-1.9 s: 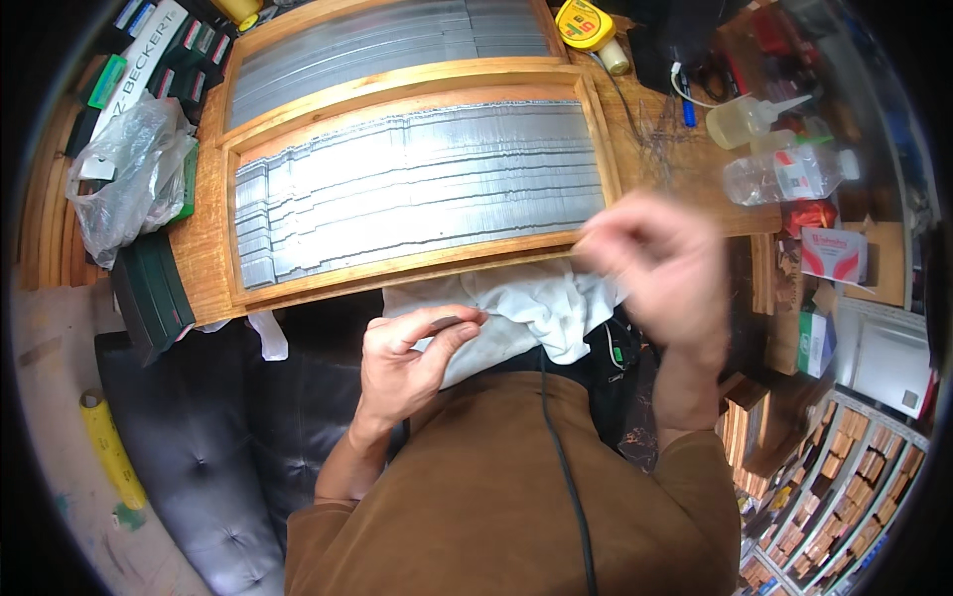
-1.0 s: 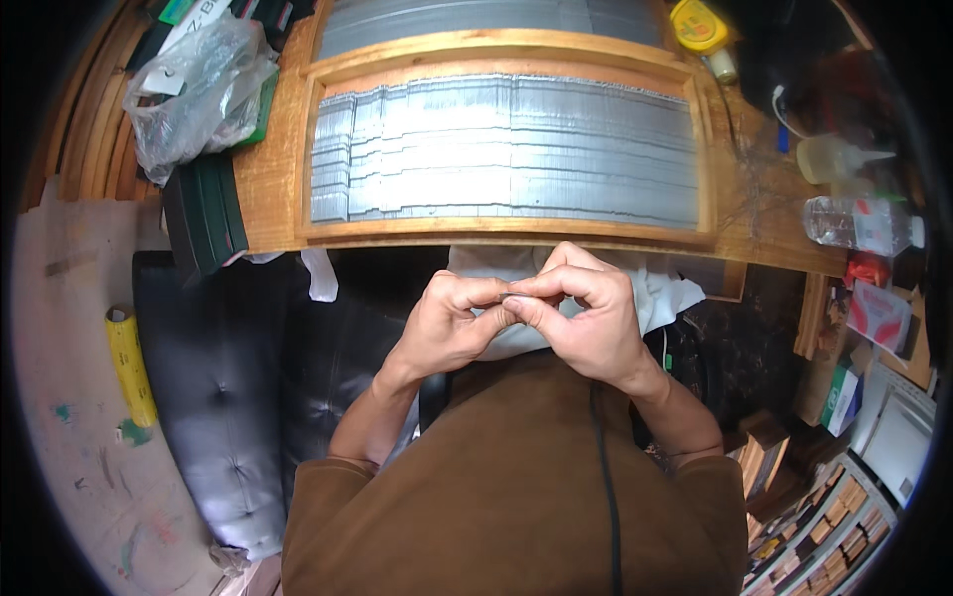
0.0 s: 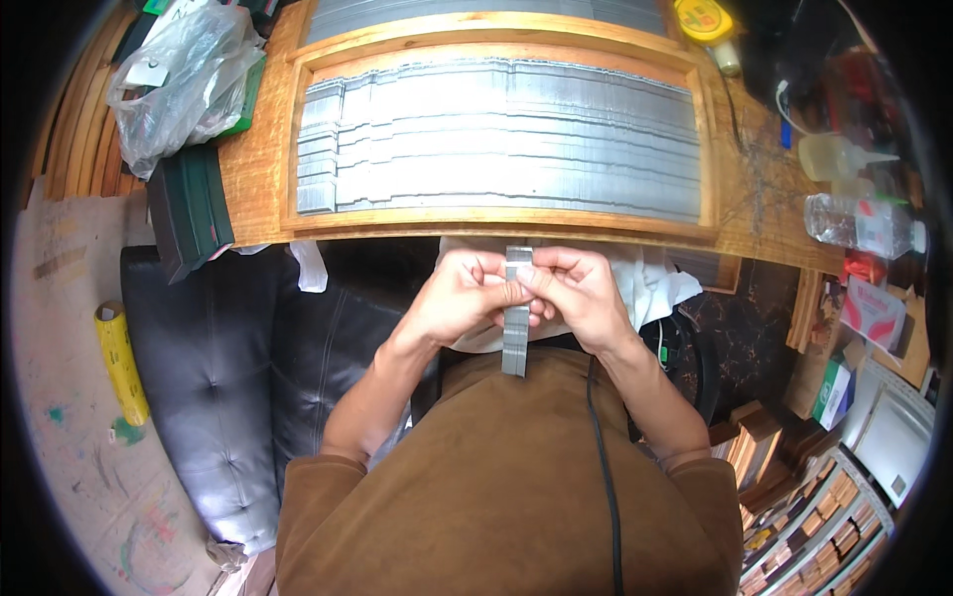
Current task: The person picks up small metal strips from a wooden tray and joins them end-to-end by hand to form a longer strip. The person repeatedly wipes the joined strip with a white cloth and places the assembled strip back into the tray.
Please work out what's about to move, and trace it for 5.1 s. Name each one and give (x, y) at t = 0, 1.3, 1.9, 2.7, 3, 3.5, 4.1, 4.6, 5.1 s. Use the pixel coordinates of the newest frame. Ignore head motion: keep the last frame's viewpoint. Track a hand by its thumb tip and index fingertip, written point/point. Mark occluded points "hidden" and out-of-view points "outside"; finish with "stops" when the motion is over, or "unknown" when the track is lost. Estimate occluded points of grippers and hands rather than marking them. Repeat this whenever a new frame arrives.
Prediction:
bundle of thin metal needles: (517, 313) (510, 297) (482, 307) (486, 310) (488, 310) (490, 308) (484, 287) (516, 277) (515, 321)
left hand: (534, 286)/(539, 289) (525, 296)/(526, 288) (507, 308)/(515, 293) (511, 310)/(516, 296) (511, 312)/(522, 294) (513, 310)/(523, 292) (511, 291)/(518, 277) (523, 266)/(554, 241) (538, 296)/(543, 301)
right hand: (522, 272)/(518, 273) (527, 298)/(532, 269) (502, 303)/(498, 290) (509, 307)/(512, 298) (511, 308)/(517, 299) (511, 305)/(521, 298) (794, 178)/(789, 173) (538, 280)/(538, 259) (523, 267)/(519, 279)

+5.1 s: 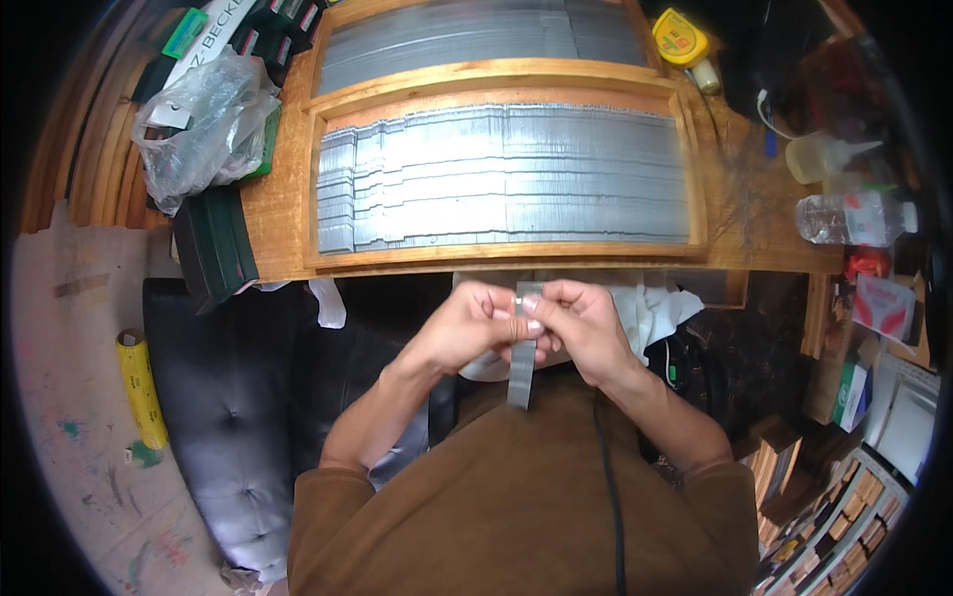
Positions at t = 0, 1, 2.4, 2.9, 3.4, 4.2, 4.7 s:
bundle of thin metal needles: (523, 347) (476, 346) (494, 333) stops
left hand: (543, 323)/(548, 328) (499, 338)/(507, 327) (516, 330)/(527, 321) (517, 331)/(524, 325) (511, 330)/(511, 333) (511, 332)/(520, 322) (511, 332)/(525, 316)
right hand: (528, 297)/(525, 308) (491, 344)/(484, 328) (507, 329)/(505, 317) (505, 329)/(505, 318) (504, 331)/(502, 316) (506, 333)/(506, 320) (509, 329)/(508, 319)

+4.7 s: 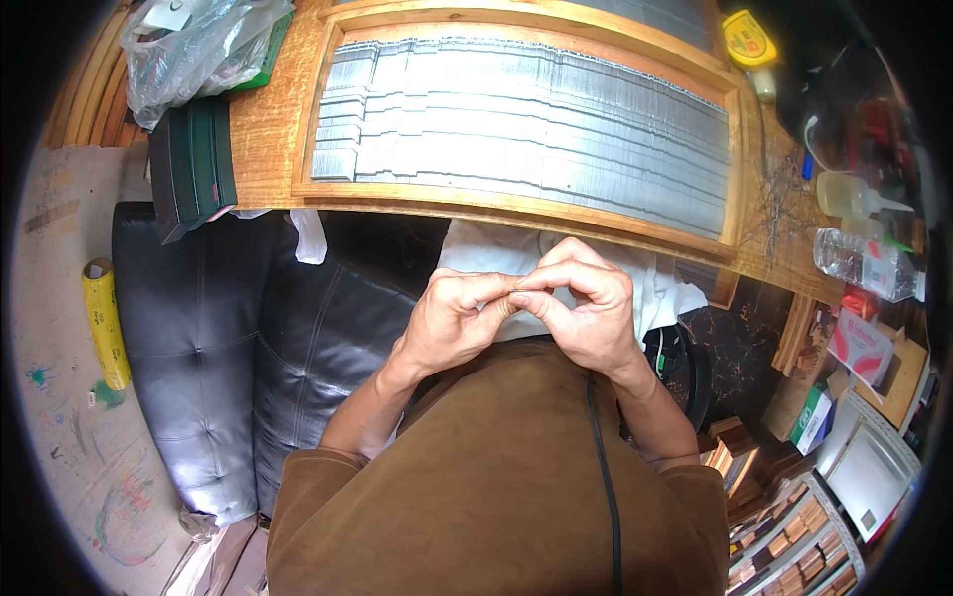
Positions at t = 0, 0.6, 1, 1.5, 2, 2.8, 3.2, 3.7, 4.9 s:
bundle of thin metal needles: (496, 299) (505, 298) (481, 295) (559, 303) (532, 271) (492, 296) (499, 300) (487, 310) (509, 297)
left hand: (516, 297)/(535, 281) (531, 294)/(540, 282) (527, 290)/(539, 268) (576, 301)/(602, 277) (552, 270)/(588, 248) (518, 293)/(527, 279) (515, 301)/(520, 288) (521, 304)/(524, 292) (522, 306)/(530, 293)
right hand: (518, 294)/(520, 284) (535, 289)/(538, 281) (825, 203)/(819, 200) (612, 301)/(621, 291) (550, 274)/(564, 256) (511, 290)/(510, 276) (503, 302)/(499, 288) (509, 309)/(503, 291) (521, 303)/(521, 281)

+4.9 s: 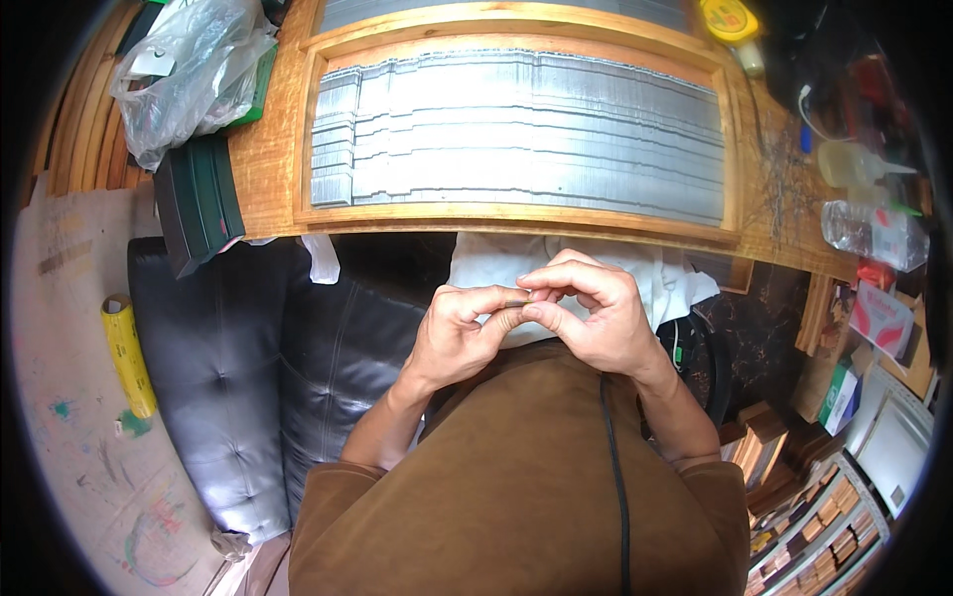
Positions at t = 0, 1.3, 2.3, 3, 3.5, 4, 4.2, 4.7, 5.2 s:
bundle of thin metal needles: (514, 304) (516, 305) (546, 299) (548, 309) (526, 294) (513, 304) stops
left hand: (529, 311)/(536, 298) (532, 312)/(538, 298) (559, 305)/(570, 287) (560, 316)/(570, 307) (540, 290)/(547, 287) (534, 307)/(541, 290) stops
right hand: (525, 309)/(523, 288) (537, 305)/(541, 297) (599, 292)/(599, 282) (547, 297)/(549, 280) (533, 282)/(528, 270) (534, 305)/(535, 292) (534, 305)/(535, 288) (535, 308)/(544, 298) (539, 304)/(549, 300)

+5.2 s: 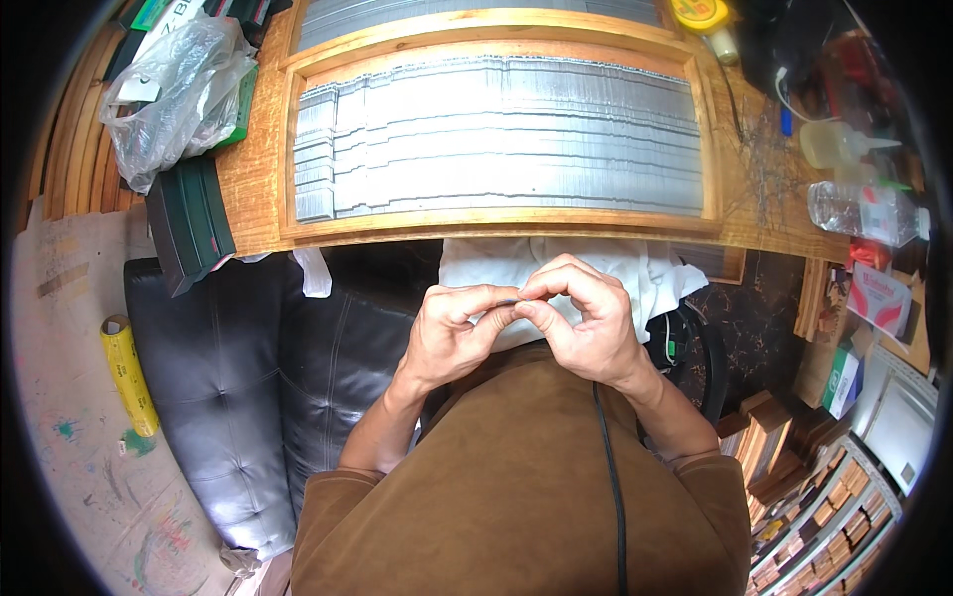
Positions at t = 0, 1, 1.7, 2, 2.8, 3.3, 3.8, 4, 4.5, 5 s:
bundle of thin metal needles: (503, 304) (522, 290) (523, 327) (519, 303) (514, 304) (505, 309) (506, 307) (510, 304) (518, 287) (518, 279)
left hand: (520, 310)/(527, 294) (542, 302)/(549, 282) (540, 309)/(547, 311) (530, 278)/(534, 281) (531, 309)/(534, 295) (527, 311)/(527, 296) (526, 312)/(529, 295) (528, 311)/(531, 294) (538, 296)/(542, 284) (516, 264)/(546, 241)
right hand: (522, 305)/(531, 301) (592, 286)/(597, 276) (525, 287)/(521, 285) (524, 255)/(512, 257) (524, 304)/(523, 291) (527, 305)/(531, 297) (528, 304)/(536, 297) (538, 296)/(543, 293) (732, 193)/(732, 192) (531, 285)/(534, 259)

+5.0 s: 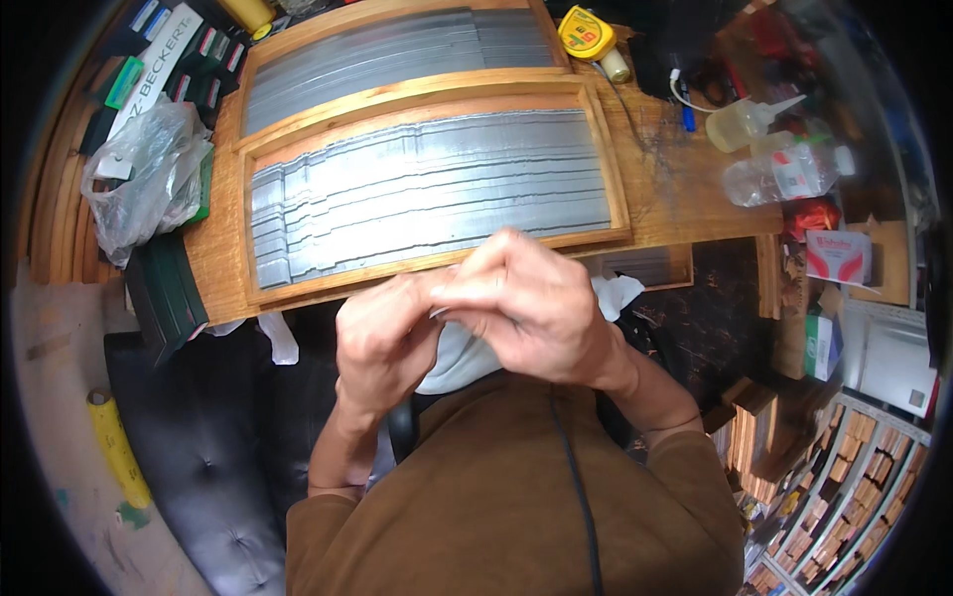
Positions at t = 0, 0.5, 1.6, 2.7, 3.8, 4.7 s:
bundle of thin metal needles: (441, 311) (462, 343) (442, 352) (438, 352) (455, 351) (621, 325)
left hand: (443, 302)/(460, 277) (470, 320)/(479, 322) (467, 345)/(470, 333) (464, 341)/(470, 333) (487, 342)/(488, 331) (621, 222)/(611, 165)
right hand: (451, 314)/(443, 291) (459, 300)/(453, 309) (453, 346)/(447, 333) (452, 344)/(447, 334) (471, 338)/(471, 329) (599, 331)/(604, 322)

